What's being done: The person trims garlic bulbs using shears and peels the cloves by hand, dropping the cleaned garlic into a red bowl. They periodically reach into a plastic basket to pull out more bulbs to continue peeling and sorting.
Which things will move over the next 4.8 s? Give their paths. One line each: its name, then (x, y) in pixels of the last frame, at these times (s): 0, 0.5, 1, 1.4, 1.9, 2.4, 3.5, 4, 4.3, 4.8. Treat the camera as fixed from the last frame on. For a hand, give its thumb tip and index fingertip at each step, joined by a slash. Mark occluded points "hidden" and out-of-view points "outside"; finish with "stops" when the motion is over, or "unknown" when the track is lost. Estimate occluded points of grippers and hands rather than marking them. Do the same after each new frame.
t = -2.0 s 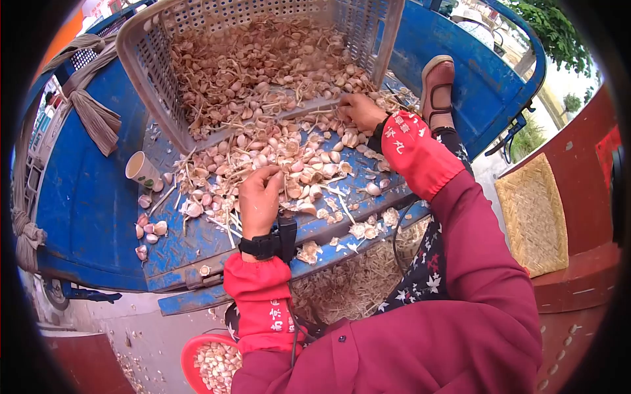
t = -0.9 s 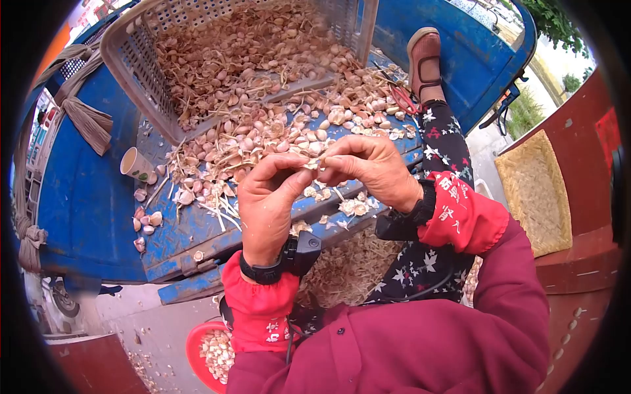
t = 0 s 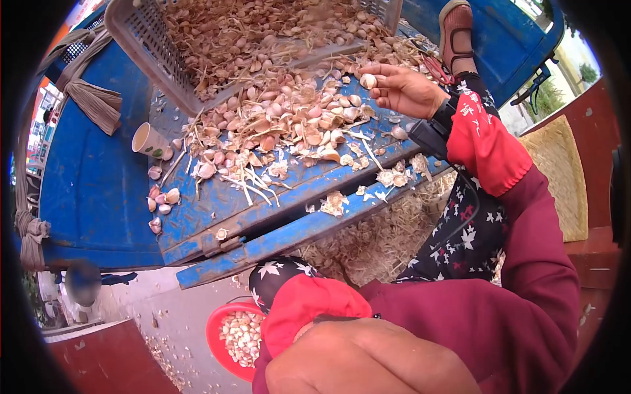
pale garlic clove: (368, 81) (364, 94) (535, 239) hidden hidden hidden hidden hidden hidden hidden
handful of garlic cloves: hidden hidden hidden hidden hidden (345, 152) (323, 150) (313, 153) (313, 153) (323, 151)
left hand: outside outside (319, 114)/(331, 110) (333, 131)/(338, 127) (347, 138)/(353, 135) (307, 129)/(343, 129) (301, 127)/(326, 126) (297, 129)/(314, 131) (296, 130)/(311, 128) (311, 129)/(323, 126)
right hand: (376, 79)/(361, 73) (370, 86)/(353, 84) (545, 236)/(526, 209) unknown

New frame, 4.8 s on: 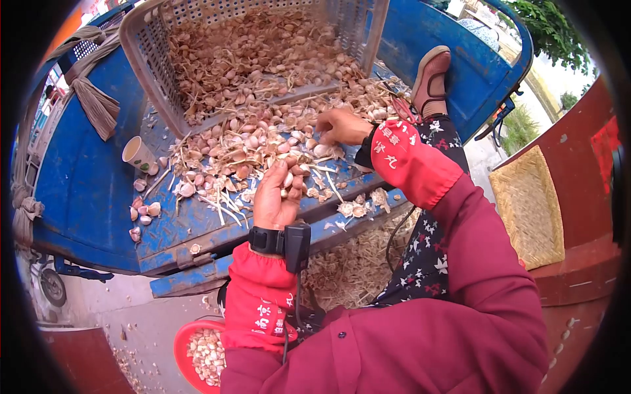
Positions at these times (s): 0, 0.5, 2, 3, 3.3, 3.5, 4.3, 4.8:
pale garlic clove: hidden (298, 159) hidden (417, 251) (380, 235) (377, 237) (409, 237) (412, 238)
handful of garlic cloves: (290, 181) (280, 181) hidden (382, 276) (355, 259) (344, 260) hidden hidden
left hand: (280, 162)/(291, 160) (296, 164)/(297, 161) outside (415, 262)/(404, 247) (384, 245)/(377, 235) (374, 247)/(368, 231) outside outside
right hand: (322, 142)/(320, 134) (307, 162)/(305, 154) unknown

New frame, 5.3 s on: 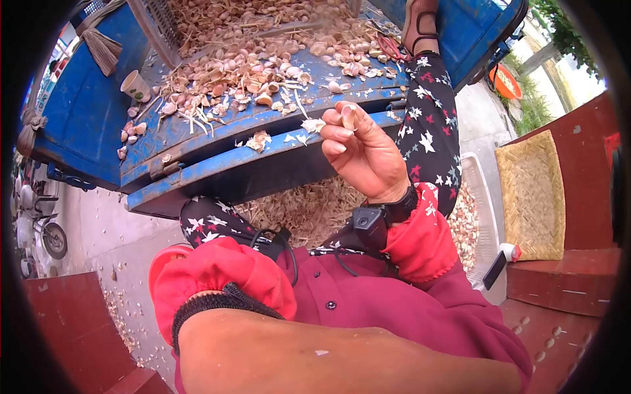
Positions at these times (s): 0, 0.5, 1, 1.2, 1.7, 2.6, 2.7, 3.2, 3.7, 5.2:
pale garlic clove: (349, 118) (252, 156) hidden hidden hidden hidden hidden hidden hidden hidden
handful of garlic cloves: hidden hidden hidden hidden hidden (273, 92) (268, 88) (263, 81) hidden hidden
left hand: outside (232, 137)/(255, 133) (143, 252)/(145, 249) (139, 246)/(136, 244) (267, 110)/(270, 98) (273, 66)/(285, 65) (271, 64)/(281, 62) (266, 58)/(277, 56) (126, 182)/(134, 171) (258, 77)/(269, 78)
right hand: (362, 111)/(343, 107) (270, 139)/(273, 133) (367, 40)/(369, 38) (340, 38)/(349, 33) (360, 31)/(359, 30) (358, 24)/(355, 20) (373, 29)/(365, 21) (358, 27)/(354, 24) (340, 29)/(337, 28) (365, 28)/(370, 26)

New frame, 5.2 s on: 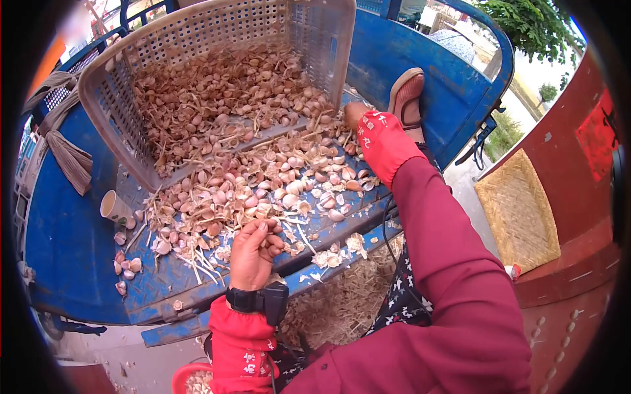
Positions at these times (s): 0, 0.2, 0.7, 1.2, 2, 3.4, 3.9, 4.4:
red-handled shears: hidden hidden hidden hidden (366, 143) (302, 114) (312, 119) (312, 119)
left hand: (261, 224)/(272, 223) (263, 224)/(274, 223) (261, 224)/(270, 222) (265, 223)/(274, 221) (243, 219)/(257, 214) (259, 222)/(269, 218) (239, 217)/(260, 209) (247, 219)/(263, 214)
right hand: (345, 119)/(349, 115) (343, 131)/(345, 123) (339, 133)/(337, 128) (335, 143)/(337, 138) (256, 188)/(247, 173) (311, 142)/(309, 136) (267, 201)/(265, 188) (346, 145)/(344, 141)

